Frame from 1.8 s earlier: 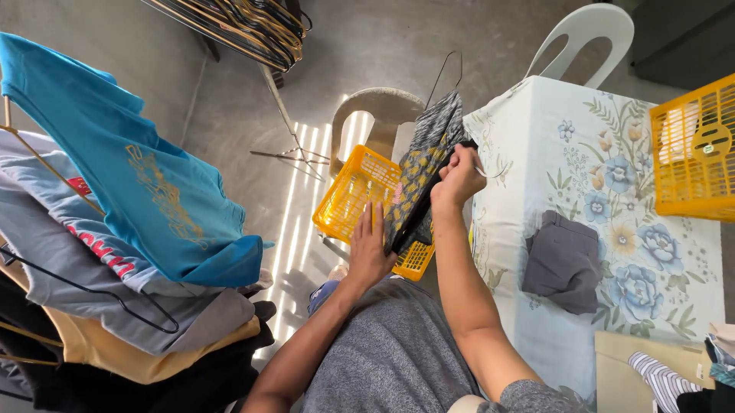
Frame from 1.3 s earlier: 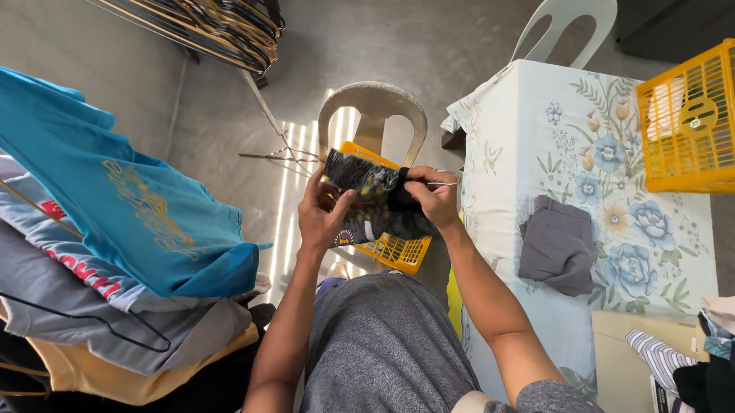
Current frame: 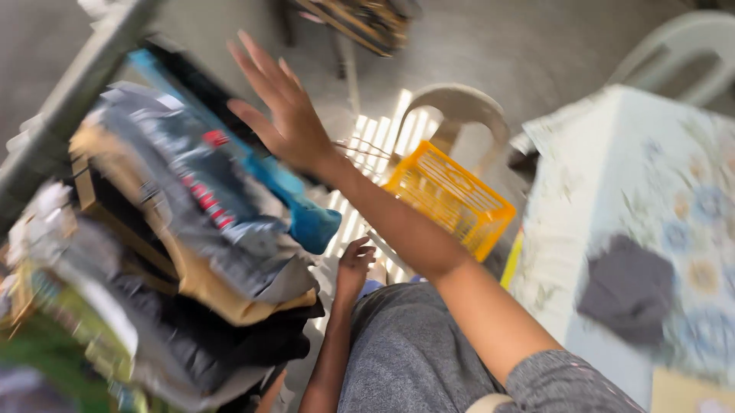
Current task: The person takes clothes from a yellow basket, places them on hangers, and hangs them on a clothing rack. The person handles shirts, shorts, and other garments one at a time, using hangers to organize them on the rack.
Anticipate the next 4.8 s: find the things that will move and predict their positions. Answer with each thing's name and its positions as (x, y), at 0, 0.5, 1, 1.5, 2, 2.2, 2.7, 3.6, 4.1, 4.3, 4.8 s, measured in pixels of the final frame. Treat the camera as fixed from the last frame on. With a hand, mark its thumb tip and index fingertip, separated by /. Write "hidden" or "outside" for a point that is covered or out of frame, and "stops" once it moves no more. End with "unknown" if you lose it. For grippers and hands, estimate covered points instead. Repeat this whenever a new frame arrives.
dark gray shorts: (628, 289) (628, 289) (628, 289) (639, 299) (539, 279) (528, 281) (505, 243) (396, 224) (376, 252) (378, 252) (385, 255)
black wire hanger: hidden hidden hidden hidden hidden hidden hidden hidden outside outside (420, 186)
left hand: (370, 253)/(368, 239) (400, 250)/(402, 240) (457, 272)/(457, 262) (492, 314)/(489, 304) (509, 296)/(491, 277) (490, 283)/(474, 258) (472, 262)/(468, 252) (397, 245)/(399, 226) (367, 239)/(371, 225) (371, 245)/(369, 228) (380, 254)/(378, 236)
right hand: (234, 110)/(237, 49) (495, 309)/(495, 305) (573, 303)/(590, 303) (623, 289)/(630, 291) (580, 273)/(574, 267) (561, 269)/(546, 261) (546, 219)/(537, 210) (374, 91)/(371, 78) (359, 11)/outside (371, 28)/(371, 19) (458, 206)/(452, 185)

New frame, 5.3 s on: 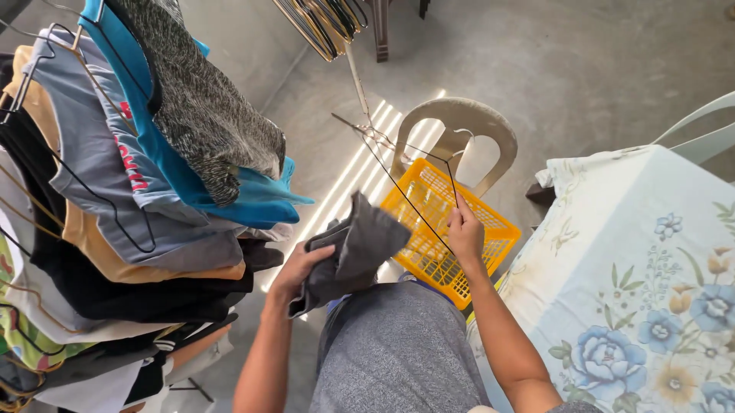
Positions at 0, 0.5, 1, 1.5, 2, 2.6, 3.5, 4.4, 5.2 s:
speckled gray knit garment: (204, 103) (204, 103) (204, 103) (204, 103) (204, 103) (204, 103) (128, 140) (131, 191) (131, 191)
black wire hanger: (124, 52) (124, 52) (124, 52) (124, 52) (124, 52) (124, 52) (41, 136) hidden hidden
dark gray shorts: (350, 252) (325, 224) (336, 202) (376, 197) (358, 220) (414, 194) (342, 192) (167, 137) (214, 182)
black wire hanger: (419, 178) (440, 210) (414, 187) (384, 161) (401, 173) (430, 135) (332, 136) (127, 99) hidden
left hand: (332, 248)/(337, 237) (297, 225)/(314, 217) (375, 188)/(362, 169) (407, 185)/(408, 184) (402, 198)/(402, 189) (442, 273)/(441, 265) (113, 149)/(89, 143) (286, 240)/(266, 223) (329, 349)/(321, 340)
right hand: (455, 210)/(458, 193) (451, 208)/(463, 185) (402, 238)/(397, 215) (437, 209)/(435, 187) (443, 216)/(441, 194) (466, 209)/(470, 184) (388, 194)/(381, 168) (175, 146)/(143, 98) (393, 246)/(392, 235)

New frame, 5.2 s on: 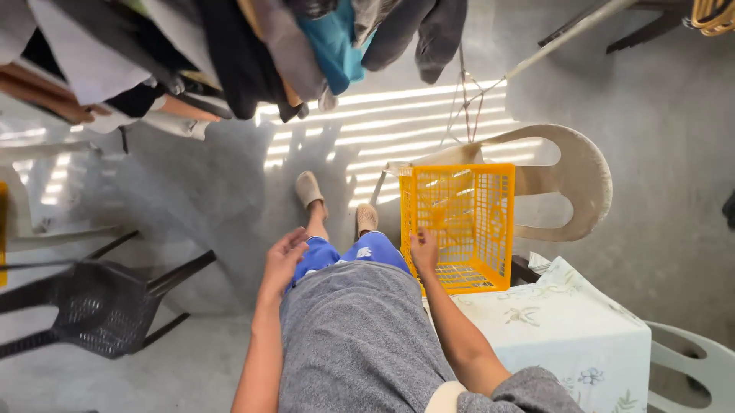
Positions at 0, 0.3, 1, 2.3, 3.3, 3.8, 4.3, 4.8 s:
yellow basket of clothes: hidden outside outside outside (38, 321) (89, 256) (107, 249) (227, 238)
blue camouflage shorts: hidden hidden outside outside outside outside (83, 302) (228, 284)
left hand: (304, 243)/(302, 229) (284, 232)/(283, 217) (148, 403)/(144, 391) (61, 410)/outside outside outside outside (182, 192)/(160, 192)
right hand: (412, 234)/(419, 226) (334, 225)/(334, 217) (174, 335)/(164, 329) (118, 248)/(120, 227) (85, 263)/(107, 259) (167, 232)/(180, 224) (191, 227)/(207, 215) (274, 271)/(282, 277)

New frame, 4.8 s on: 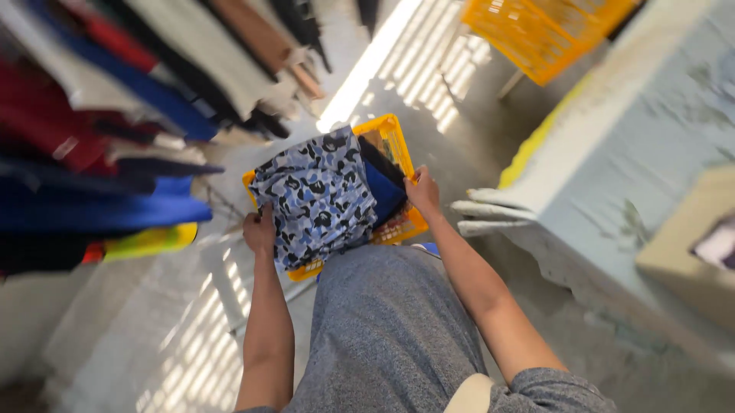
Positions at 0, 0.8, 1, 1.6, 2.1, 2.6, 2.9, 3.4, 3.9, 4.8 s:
yellow basket of clothes: (339, 197) (371, 230) (376, 217) (518, 2) outside outside outside outside outside outside
blue camouflage shorts: (314, 195) (359, 205) (367, 183) outside outside outside outside outside outside outside
left hand: (270, 204)/(265, 222) (326, 161)/(314, 155) (332, 131)/(319, 126) outside outside outside outside (324, 132)/(316, 125) (362, 111)/(356, 98) (424, 6)/outside
right hand: (405, 177)/(417, 174) (458, 226)/(467, 236) (484, 216)/(493, 226) (660, 71)/(663, 90) (686, 38)/(689, 57) (662, 61)/(698, 64) (654, 25)/(715, 17) (636, 5)/outside outside (689, 19)/(717, 9)

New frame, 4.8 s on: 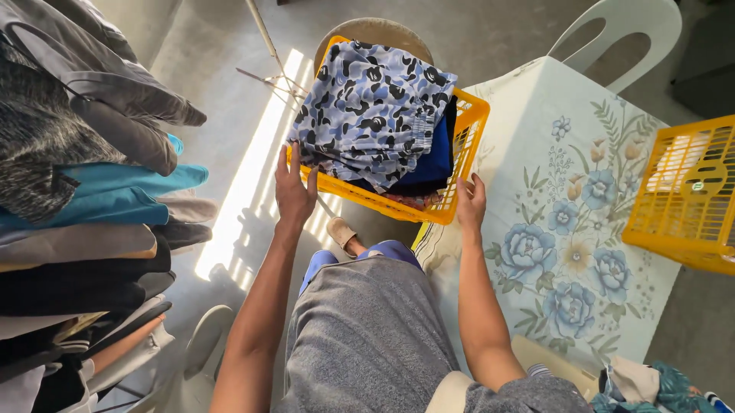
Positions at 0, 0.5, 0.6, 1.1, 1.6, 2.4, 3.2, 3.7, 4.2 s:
yellow basket of clothes: (388, 135) (397, 135) (396, 135) (482, 56) stops
white plastic chair: (189, 379) (189, 379) (189, 379) (189, 379) (189, 379) outside outside outside outside
left hand: (316, 171)/(296, 145) (301, 181)/(282, 153) (292, 189)/(270, 161) (228, 287)/(211, 278) (224, 375)/(216, 374) outside outside outside outside
right hand: (461, 180)/(471, 174) (414, 164)/(435, 144) (403, 154)/(424, 133) (232, 236)/(225, 236) (209, 352)/(202, 352) (128, 356)/(108, 360) outside outside outside

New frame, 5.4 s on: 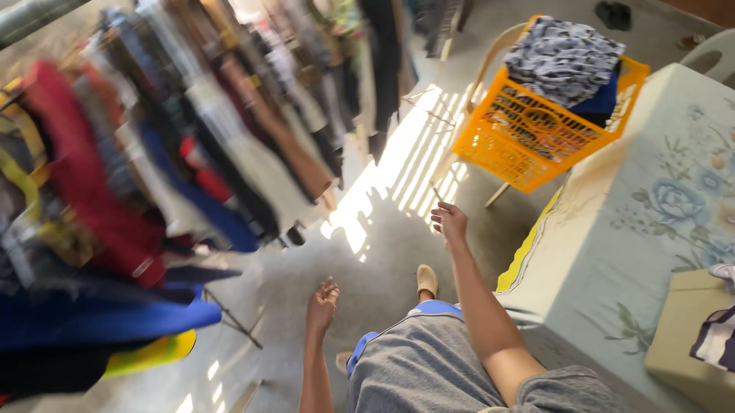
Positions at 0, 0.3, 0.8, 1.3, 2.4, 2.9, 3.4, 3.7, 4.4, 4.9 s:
blue camouflage shorts: (563, 60) (563, 60) (563, 60) (579, 64) (566, 15) (500, 74) (489, 83) (478, 86) (492, 56) (475, 92)
left hand: (336, 289)/(332, 277) (399, 229)/(392, 215) (507, 160)/(508, 152) (621, 87)/(627, 58) outside outside (431, 99)/(429, 93) (485, 94)/(497, 71) (483, 73)/(478, 56) (490, 54)/(482, 46)
right hand: (439, 211)/(437, 204) (475, 167)/(470, 162) (574, 146)/(570, 142) (618, 134)/(616, 130) outside (515, 36)/(505, 29) outside outside outside outside

